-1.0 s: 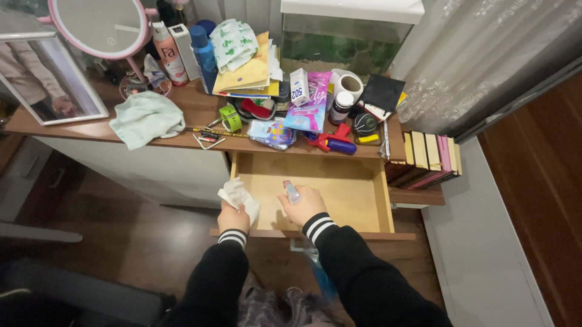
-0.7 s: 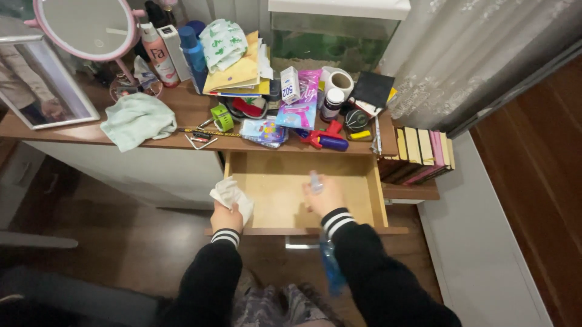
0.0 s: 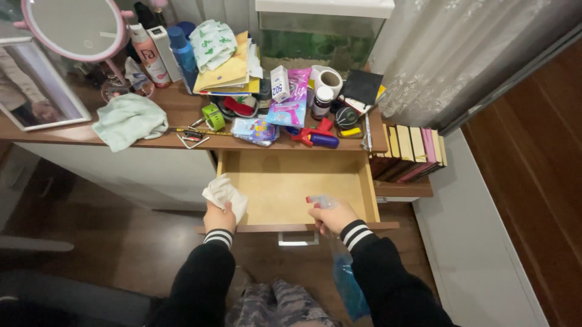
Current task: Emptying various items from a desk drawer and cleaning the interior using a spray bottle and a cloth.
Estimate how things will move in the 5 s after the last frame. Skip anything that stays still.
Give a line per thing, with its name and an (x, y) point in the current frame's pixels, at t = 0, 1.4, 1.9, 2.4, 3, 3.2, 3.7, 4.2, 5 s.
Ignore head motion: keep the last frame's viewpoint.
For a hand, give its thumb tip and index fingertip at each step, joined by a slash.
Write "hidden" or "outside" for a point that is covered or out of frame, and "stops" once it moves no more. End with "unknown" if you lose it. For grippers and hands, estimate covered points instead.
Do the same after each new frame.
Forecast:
clear spray bottle with blue liquid: (344, 266) (175, 75) (172, 87) stops
white cleaning cloth: (225, 195) (149, 153) (244, 176) (326, 173) (322, 175) (302, 170) (301, 172) (251, 170) (271, 186)
left hand: (225, 203)/(216, 203) (142, 145)/(139, 156) (231, 162)/(226, 168) (271, 205)/(271, 201) (261, 191)/(265, 193) (260, 190)/(263, 190) (251, 192)/(249, 190) (251, 191)/(249, 187) (244, 184)/(246, 177)
right hand: (314, 213)/(311, 207) (99, 28)/(131, 29) (239, 167)/(249, 163) (316, 196)/(324, 188) (328, 174)/(329, 173) (306, 164)/(306, 164) (304, 168)/(294, 155) (255, 160)/(257, 159) (257, 187)/(251, 189)

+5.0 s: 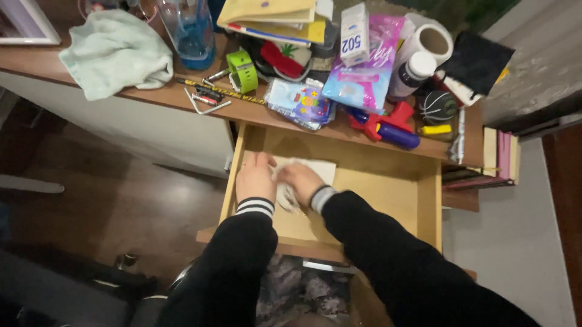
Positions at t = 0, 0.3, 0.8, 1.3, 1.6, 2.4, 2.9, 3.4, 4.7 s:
white cleaning cloth: (300, 182) (357, 180) (363, 197) (289, 198) (353, 194) (388, 198) (371, 197) (365, 196) (325, 198)
left hand: (266, 175)/(270, 166) (261, 180)/(271, 167) (255, 191)/(267, 174) (263, 188)/(276, 174) (275, 196)/(288, 187) (366, 234)/(368, 232) (369, 176)/(369, 165) (415, 42)/(409, 42) (285, 217)/(293, 187)
right hand: (282, 179)/(273, 180) (354, 176)/(346, 174) (352, 205)/(347, 201) (265, 204)/(261, 206) (346, 196)/(336, 198) (392, 202)/(384, 191) (377, 201)/(368, 191) (369, 193)/(366, 188) (326, 195)/(318, 184)

